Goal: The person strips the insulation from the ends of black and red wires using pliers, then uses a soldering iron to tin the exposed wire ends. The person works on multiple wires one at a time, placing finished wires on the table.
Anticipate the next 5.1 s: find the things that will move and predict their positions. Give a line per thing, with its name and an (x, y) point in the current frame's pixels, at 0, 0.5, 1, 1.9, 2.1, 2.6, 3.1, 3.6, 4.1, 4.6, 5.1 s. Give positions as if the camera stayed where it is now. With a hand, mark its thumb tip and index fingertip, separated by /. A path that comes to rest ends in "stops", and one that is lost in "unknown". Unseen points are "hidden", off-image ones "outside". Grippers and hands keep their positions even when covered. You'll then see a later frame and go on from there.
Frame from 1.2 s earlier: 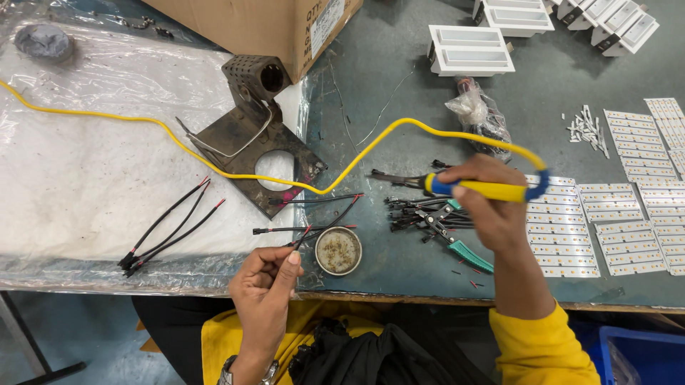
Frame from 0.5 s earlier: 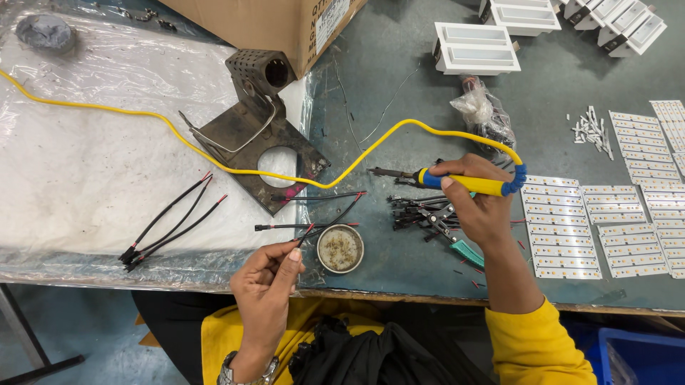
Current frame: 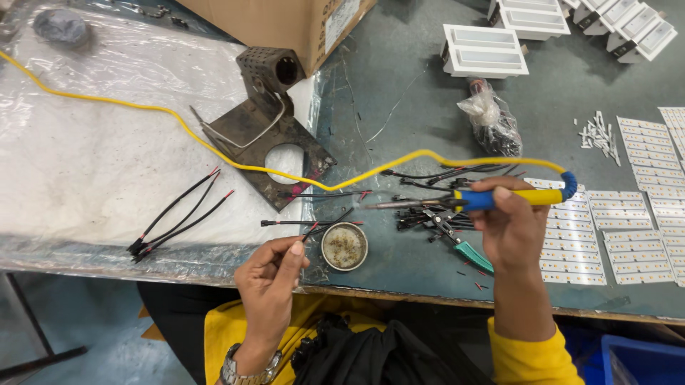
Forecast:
black and red connector wire: (303, 240) (336, 221) (348, 224) (355, 227) (355, 227) (356, 227) (353, 223) (328, 223) (185, 197) (169, 203) (169, 203)
black and red connector wire: (339, 219) (339, 219) (339, 219) (339, 219) (339, 219) (339, 219) (339, 219) (339, 219) (339, 219) (339, 219) (372, 201)
left hand: (299, 249)/(302, 242) (333, 236)/(334, 230) (347, 238)/(347, 231) (359, 235)/(357, 228) (360, 235)/(356, 228) (360, 235)/(356, 228) (353, 233)/(352, 226) (327, 231)/(327, 226) (193, 194)/(191, 180) (351, 215)/(339, 217) (361, 213)/(352, 213)
right hand: (504, 193)/(487, 189) (502, 189)/(480, 189) (501, 192)/(480, 192) (495, 194)/(475, 194) (496, 194)/(475, 194) (494, 194)/(474, 193) (495, 189)/(475, 189) (497, 187)/(476, 187) (509, 193)/(490, 193) (509, 187)/(489, 187) (517, 190)/(498, 187)

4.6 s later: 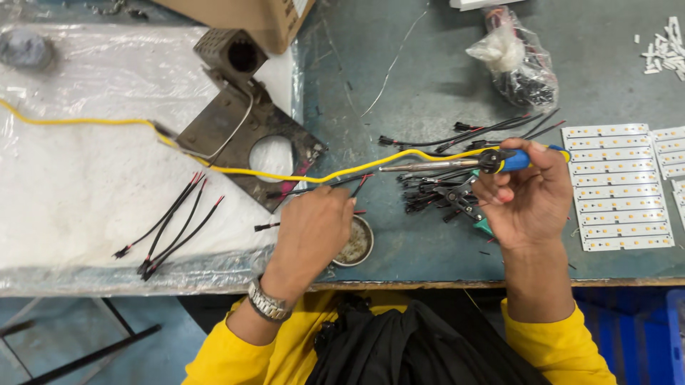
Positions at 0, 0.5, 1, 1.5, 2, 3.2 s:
blue and yellow soldering iron: (492, 161) (498, 159) (461, 138) (411, 175) (456, 154) (453, 149)
black and red connector wire: (354, 192) (364, 191) (347, 228) (348, 262) (343, 258) (341, 237)
left hand: (353, 202)/(342, 205) (363, 199)/(353, 200) (341, 238)/(342, 233) (345, 262)/(344, 257) (343, 261)/(342, 263) (342, 241)/(343, 231)
right hand: (537, 147)/(511, 151) (549, 149)/(522, 149) (485, 190)/(484, 143) (376, 253)/(410, 217) (397, 214)/(442, 195) (434, 204)/(455, 177)

